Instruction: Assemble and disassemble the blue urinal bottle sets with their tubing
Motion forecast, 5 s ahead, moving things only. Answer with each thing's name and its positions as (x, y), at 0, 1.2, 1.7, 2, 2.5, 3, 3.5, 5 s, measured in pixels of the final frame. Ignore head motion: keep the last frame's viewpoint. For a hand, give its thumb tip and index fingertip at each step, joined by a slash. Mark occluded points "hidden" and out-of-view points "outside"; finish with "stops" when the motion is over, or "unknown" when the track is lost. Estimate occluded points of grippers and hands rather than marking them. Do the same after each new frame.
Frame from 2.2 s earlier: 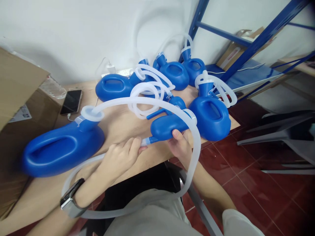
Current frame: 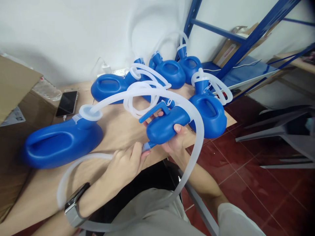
white corrugated tube: (199, 131) (198, 132) (193, 132) (190, 131) (187, 131) (187, 132) (187, 133) (184, 136)
left hand: (145, 149)/(140, 154) (150, 159)/(148, 152) (134, 162)/(138, 160) (140, 161)/(142, 157) (158, 145)/(155, 138) (148, 143)/(153, 143) (154, 144)/(150, 140) (154, 146)/(149, 144)
right hand: (173, 122)/(163, 107) (182, 124)/(174, 113) (182, 121)/(172, 115) (181, 120)/(171, 115) (178, 118)/(169, 115) (177, 116)/(169, 114) (176, 118)/(166, 115) (168, 125)/(165, 118)

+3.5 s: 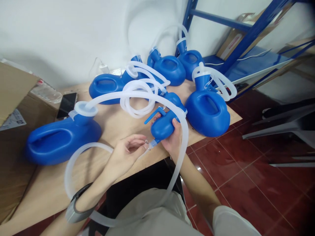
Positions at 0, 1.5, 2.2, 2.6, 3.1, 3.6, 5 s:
blue receiver cup with handle: (165, 125) (163, 128) (162, 128) (162, 128) (161, 127) stops
white corrugated tube: (185, 132) (182, 135) (182, 135) (182, 136) (179, 137) (177, 137) (176, 137)
right hand: (173, 116)/(163, 114) (165, 124)/(162, 116) (163, 123)/(161, 116) (164, 121)/(162, 116) (162, 120)/(159, 114) stops

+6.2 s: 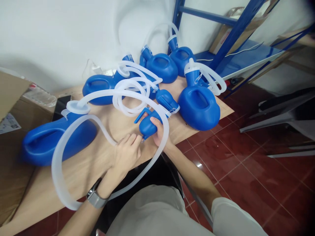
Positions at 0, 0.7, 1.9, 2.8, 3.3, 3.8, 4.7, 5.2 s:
blue receiver cup with handle: (150, 125) (151, 123) (147, 123) (147, 126) (148, 125) (150, 125) (166, 96) (142, 117)
white corrugated tube: (166, 133) (165, 134) (166, 132) (166, 133) (164, 133) (164, 134) (177, 124) (146, 126)
left hand: (137, 139)/(140, 144) (143, 140)/(141, 137) (135, 143)/(136, 137) (138, 144)/(132, 148) (137, 143)/(134, 141) (138, 139)/(139, 138) (104, 183)/(91, 169) (65, 132)/(62, 129)
right hand: (150, 116)/(149, 114) (153, 113)/(152, 111) (151, 110)/(152, 111) (149, 113)/(148, 116) (150, 113)/(148, 114) (154, 112)/(149, 113) (174, 84)/(165, 80) (143, 110)/(145, 105)

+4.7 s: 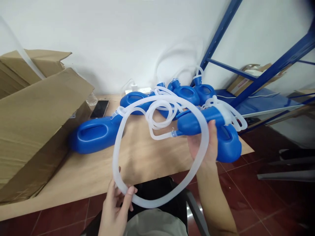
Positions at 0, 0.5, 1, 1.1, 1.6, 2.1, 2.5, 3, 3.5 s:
blue urinal bottle: (95, 135) (95, 135) (102, 128) (102, 128) (100, 126) (102, 123) stops
blue receiver cup with handle: (199, 122) (167, 133) (149, 138) (149, 137) (148, 131) (149, 130) (149, 130) (151, 133) (155, 122)
white corrugated tube: (203, 147) (171, 142) (165, 146) (165, 146) (165, 142) (164, 134) (164, 134) (166, 134) (167, 125)
blue urinal bottle: (226, 142) (226, 142) (226, 142) (226, 142) (226, 142) (217, 137) (229, 145) (231, 160) (236, 189)
white corrugated tube: (231, 111) (231, 111) (231, 111) (231, 111) (231, 111) (231, 111) (227, 111) (213, 107) (195, 102)
left hand: (128, 185)/(115, 168) (111, 130)/(106, 126) (117, 126)/(95, 109) (121, 129)/(94, 110) (135, 140)/(127, 122) (138, 130)/(129, 117) (136, 131)/(127, 115) (140, 145)/(148, 138) (140, 128)/(153, 124)
right hand: (213, 116)/(202, 111) (174, 128)/(171, 124) (155, 136)/(160, 129) (152, 138)/(158, 129) (154, 135)/(155, 125) (209, 128)/(213, 120) (234, 134)/(240, 127) unknown

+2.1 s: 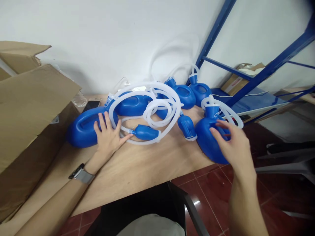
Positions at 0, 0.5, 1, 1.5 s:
blue receiver cup with handle: (146, 132) (146, 132) (147, 136) (151, 124)
white corrugated tube: (160, 136) (161, 136) (163, 137) (164, 127)
blue urinal bottle: (215, 139) (225, 146) (229, 163) (238, 200)
white corrugated tube: (228, 111) (223, 111) (210, 108) (192, 103)
left hand: (132, 133)/(122, 119) (130, 134)/(120, 117) (135, 149)/(143, 143) (135, 131)/(148, 127)
right hand: (207, 130)/(211, 122) (231, 136)/(236, 128) unknown

